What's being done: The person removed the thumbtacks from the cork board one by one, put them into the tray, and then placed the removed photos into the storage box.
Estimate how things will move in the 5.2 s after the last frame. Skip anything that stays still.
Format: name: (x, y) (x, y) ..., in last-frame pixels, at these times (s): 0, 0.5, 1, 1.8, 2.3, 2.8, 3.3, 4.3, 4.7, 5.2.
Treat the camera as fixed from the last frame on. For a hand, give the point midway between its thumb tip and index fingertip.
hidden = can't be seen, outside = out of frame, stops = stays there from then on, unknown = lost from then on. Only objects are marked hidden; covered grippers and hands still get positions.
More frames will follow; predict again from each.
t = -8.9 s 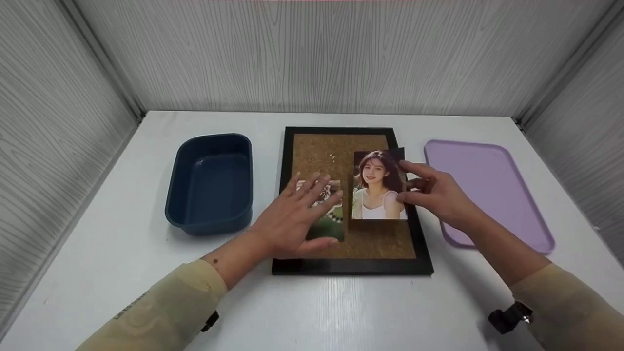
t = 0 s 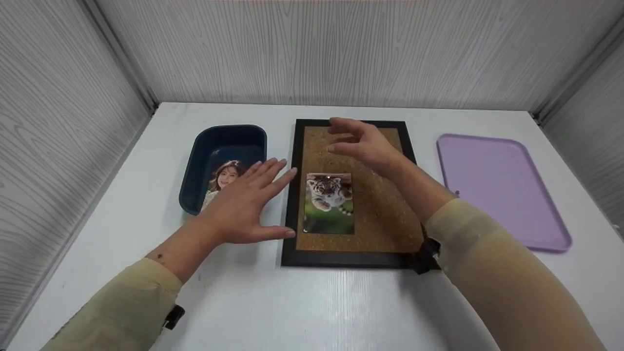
left hand: (291, 196) (326, 217) (330, 219) (330, 224) stops
right hand: (325, 129) (334, 136) (336, 145) (333, 155) (328, 158) (325, 164) (323, 170) stops

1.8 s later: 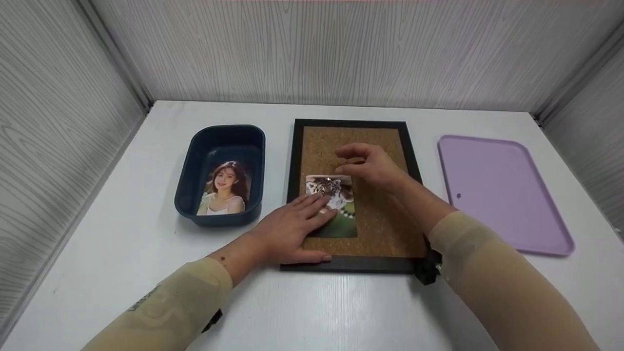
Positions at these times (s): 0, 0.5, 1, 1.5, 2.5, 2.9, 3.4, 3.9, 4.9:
right hand: (333, 157) (328, 159) (325, 166) (322, 171) (321, 175) stops

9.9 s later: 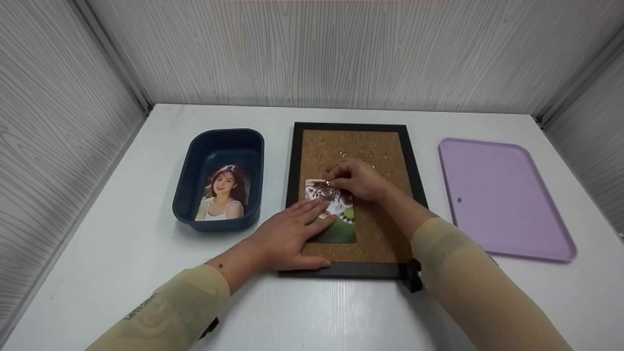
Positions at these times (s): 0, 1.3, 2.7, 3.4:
small metal thumbtack: (329, 183) (328, 180) (362, 160) (392, 155)
right hand: (324, 178) (327, 173) (360, 155) (393, 150)

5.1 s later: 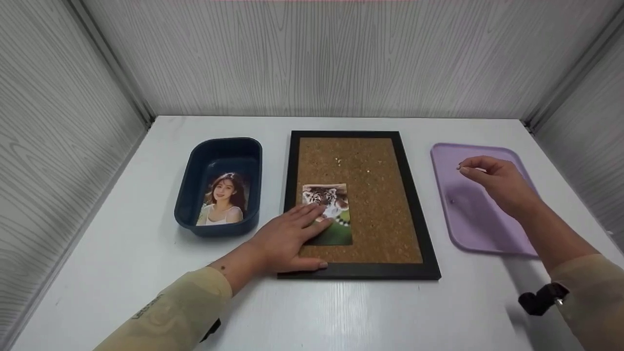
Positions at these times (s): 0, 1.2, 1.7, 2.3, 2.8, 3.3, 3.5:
small metal thumbtack: (458, 168) (473, 185) (467, 196) (467, 196) (467, 196) hidden hidden
right hand: (455, 165) (471, 182) (469, 185) (463, 170) (432, 157) (401, 150) (389, 151)

